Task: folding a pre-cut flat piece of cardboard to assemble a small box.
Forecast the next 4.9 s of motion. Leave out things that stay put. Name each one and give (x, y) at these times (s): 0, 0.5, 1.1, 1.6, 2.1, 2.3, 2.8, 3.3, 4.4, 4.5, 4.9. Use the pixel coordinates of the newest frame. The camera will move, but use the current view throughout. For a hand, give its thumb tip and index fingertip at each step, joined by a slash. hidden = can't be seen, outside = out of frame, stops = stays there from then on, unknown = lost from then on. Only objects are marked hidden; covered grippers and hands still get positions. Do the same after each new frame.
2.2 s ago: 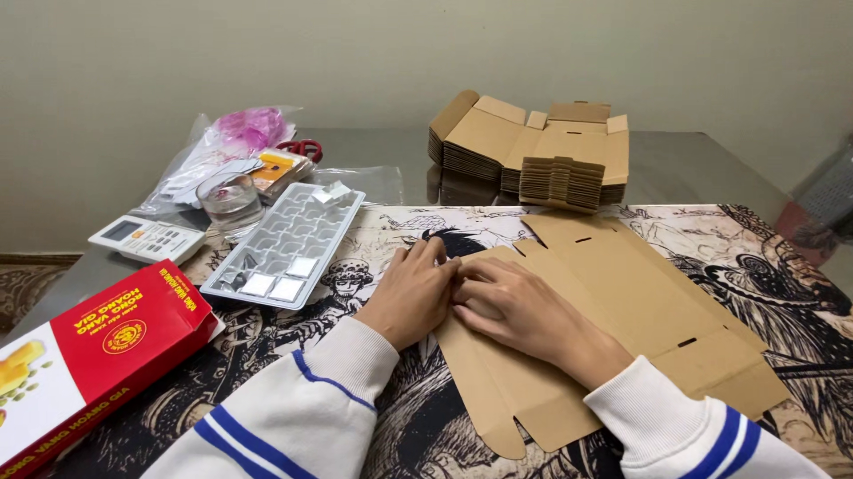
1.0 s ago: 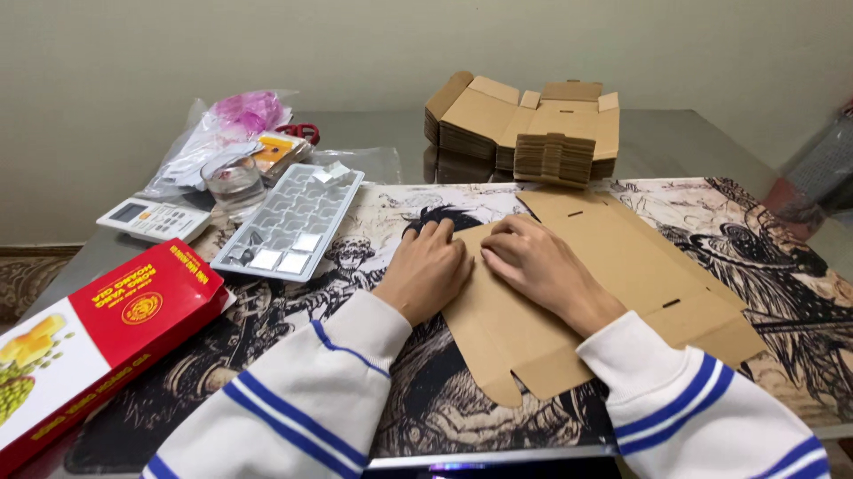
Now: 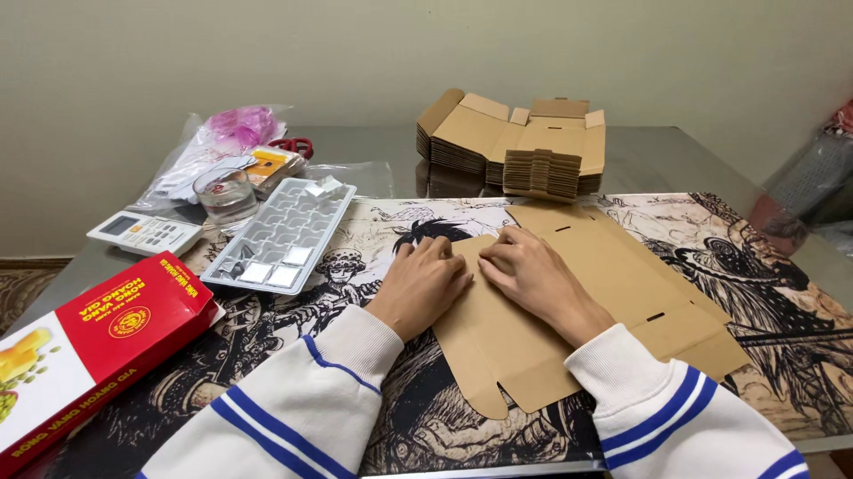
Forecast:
flat pre-cut brown cardboard box blank: (568, 295) (566, 297) (550, 304) (535, 309) (519, 316) (511, 318) (506, 314) (497, 314) (493, 315) (493, 314) (489, 305)
left hand: (465, 280)/(458, 274) (461, 280)/(461, 276) (479, 283)/(469, 281) (470, 293)/(453, 289) (469, 307)/(458, 301) (455, 297)/(455, 295) (472, 290)/(459, 286) (461, 273)/(462, 251) (461, 267)/(460, 238) (460, 266)/(459, 235) (457, 252)/(452, 227)
right hand: (479, 266)/(482, 262) (474, 273)/(475, 264) (477, 264)/(478, 271) (473, 273)/(478, 282) (492, 257)/(494, 257) (486, 269)/(481, 260) (485, 270)/(473, 254) (480, 272)/(460, 261) (484, 268)/(483, 237) (484, 265)/(481, 236) (480, 252)/(481, 230)

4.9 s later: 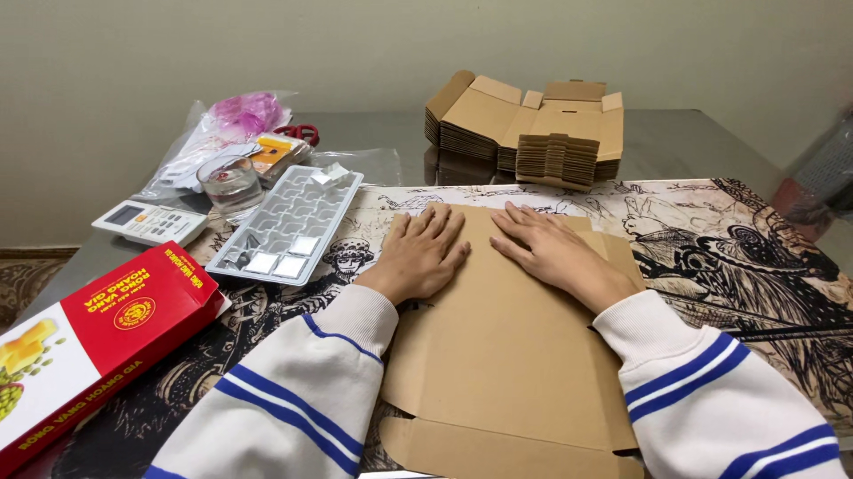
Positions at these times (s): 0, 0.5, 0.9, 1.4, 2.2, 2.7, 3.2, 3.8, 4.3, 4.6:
left hand: (468, 240)/(462, 214) (454, 238)/(443, 211) (452, 234)/(439, 207) (451, 237)/(442, 212) (456, 236)/(443, 207) (454, 238)/(442, 209) (456, 241)/(442, 211) (451, 244)/(436, 216) (447, 235)/(417, 245) (445, 238)/(415, 244)
right hand: (492, 240)/(492, 217) (515, 243)/(511, 218) (517, 239)/(512, 216) (512, 236)/(512, 225) (528, 235)/(536, 209) (556, 228)/(566, 211) (552, 233)/(550, 216) (561, 223)/(564, 223) (565, 226)/(566, 229) (568, 217)/(570, 220)

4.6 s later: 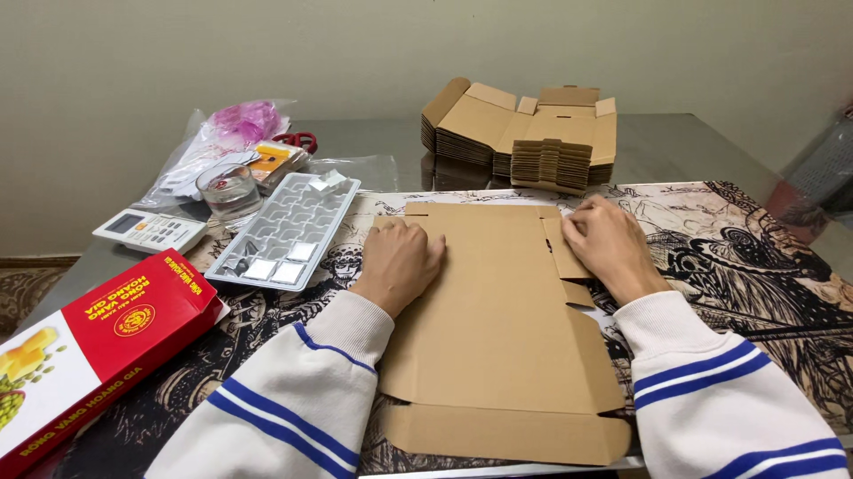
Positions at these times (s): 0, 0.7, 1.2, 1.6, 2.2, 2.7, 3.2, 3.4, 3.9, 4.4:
flat pre-cut brown cardboard box blank: (494, 289) (498, 278) (490, 274) (488, 274) (487, 273) (486, 274) (485, 274) (485, 275) (486, 251) (486, 251)
left hand: (441, 242)/(412, 248) (438, 237)/(414, 252) (443, 227)/(416, 244) (444, 230)/(418, 246) (445, 228)/(422, 247) (438, 226)/(415, 248) (440, 226)/(408, 247) (438, 230)/(406, 251) (445, 244)/(419, 224) (452, 253)/(428, 226)
right hand: (562, 220)/(565, 223) (558, 222)/(559, 232) (558, 214)/(567, 231) (563, 214)/(570, 232) (556, 214)/(561, 234) (563, 214)/(568, 232) (573, 209)/(577, 225) (570, 218)/(573, 233) (565, 224)/(566, 242) (518, 251)/(532, 248)

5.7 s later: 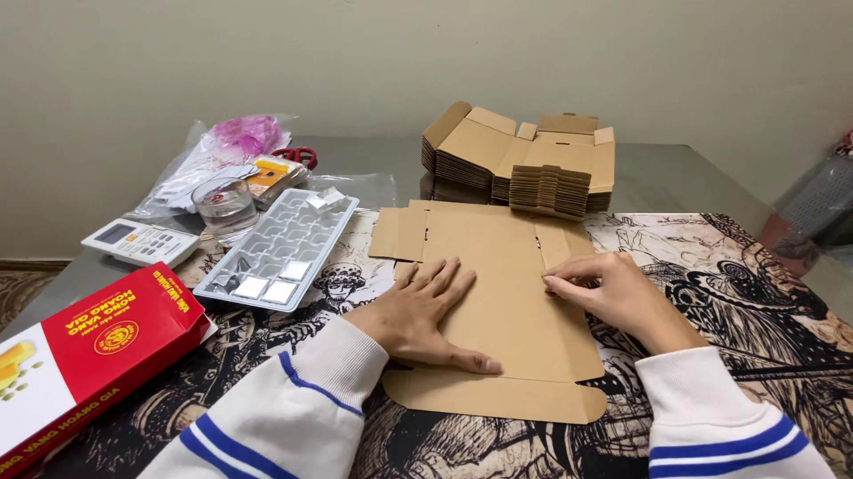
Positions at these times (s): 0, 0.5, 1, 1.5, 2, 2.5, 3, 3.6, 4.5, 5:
left hand: (500, 372)/(472, 275) (492, 370)/(477, 271) (495, 368)/(478, 273) (474, 386)/(478, 279) (441, 380)/(471, 285) (436, 376)/(470, 284) (438, 377)/(469, 285) (428, 310)/(431, 301) (454, 293)/(460, 282) (452, 292)/(457, 273)
right hand: (550, 285)/(546, 287) (547, 339)/(544, 296) (512, 400)/(527, 335) (535, 380)/(543, 317) (545, 384)/(545, 313) (552, 384)/(547, 314) (556, 381)/(544, 315) (559, 366)/(545, 315) (501, 257)/(510, 237) (541, 252)/(543, 234)

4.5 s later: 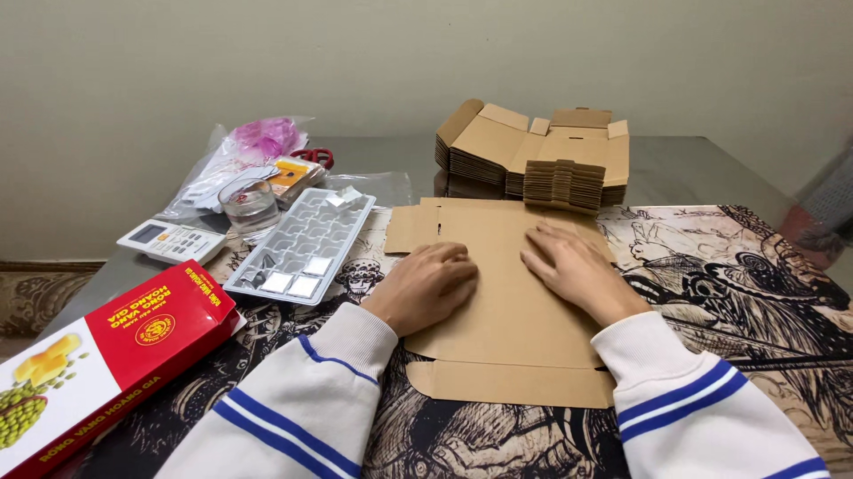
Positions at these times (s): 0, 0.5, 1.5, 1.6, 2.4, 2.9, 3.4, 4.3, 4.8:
flat pre-cut brown cardboard box blank: (497, 271) (498, 270) (497, 286) (496, 286) (507, 263) (551, 201) (546, 200) (507, 152) (509, 151)
left hand: (471, 286)/(476, 276) (469, 286)/(474, 267) (452, 276)/(455, 274) (451, 272)/(455, 269) (433, 232)/(440, 221) (404, 229)/(426, 160) (438, 227)/(447, 189) (410, 192)/(450, 200) (466, 245)/(470, 246)
right hand: (517, 251)/(524, 232) (556, 246)/(557, 228) (610, 224)/(602, 207) (613, 223)/(604, 206) (619, 230)/(615, 205) (653, 215)/(645, 215) (620, 192)/(629, 194) (612, 190)/(624, 225) (608, 199)/(608, 210)

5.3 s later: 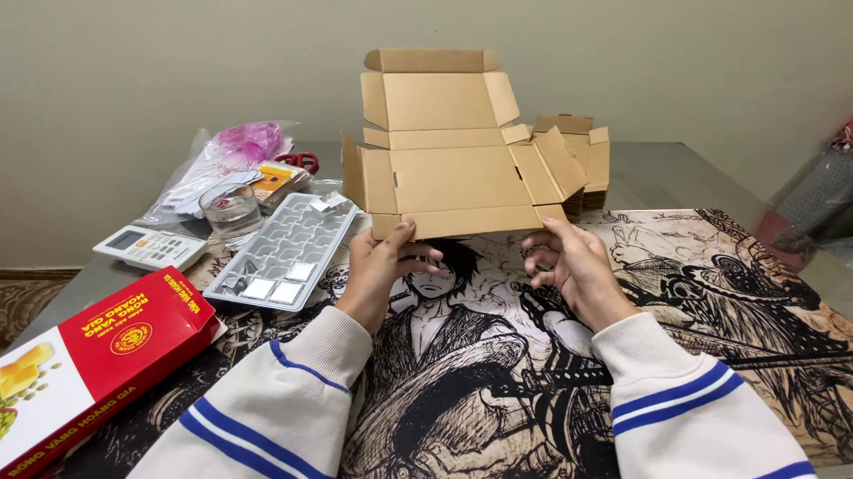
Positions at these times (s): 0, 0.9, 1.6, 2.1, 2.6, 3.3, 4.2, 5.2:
flat pre-cut brown cardboard box blank: (449, 142) (469, 138) (488, 101) (486, 105) (475, 111) (470, 117) (461, 121) (494, 124)
left hand: (411, 220)/(420, 227) (421, 218)/(427, 227) (420, 216)/(430, 227) (421, 215)/(427, 224) (417, 215)/(422, 231) (414, 216)/(416, 231) (419, 217)/(420, 234) (463, 205)/(453, 217)
right hand: (545, 216)/(533, 230) (557, 211)/(554, 223) (561, 202)/(553, 212) (563, 199)/(551, 213) (552, 206)/(542, 220) (542, 207)/(539, 233) (543, 210)/(538, 224) (547, 196)/(553, 206)

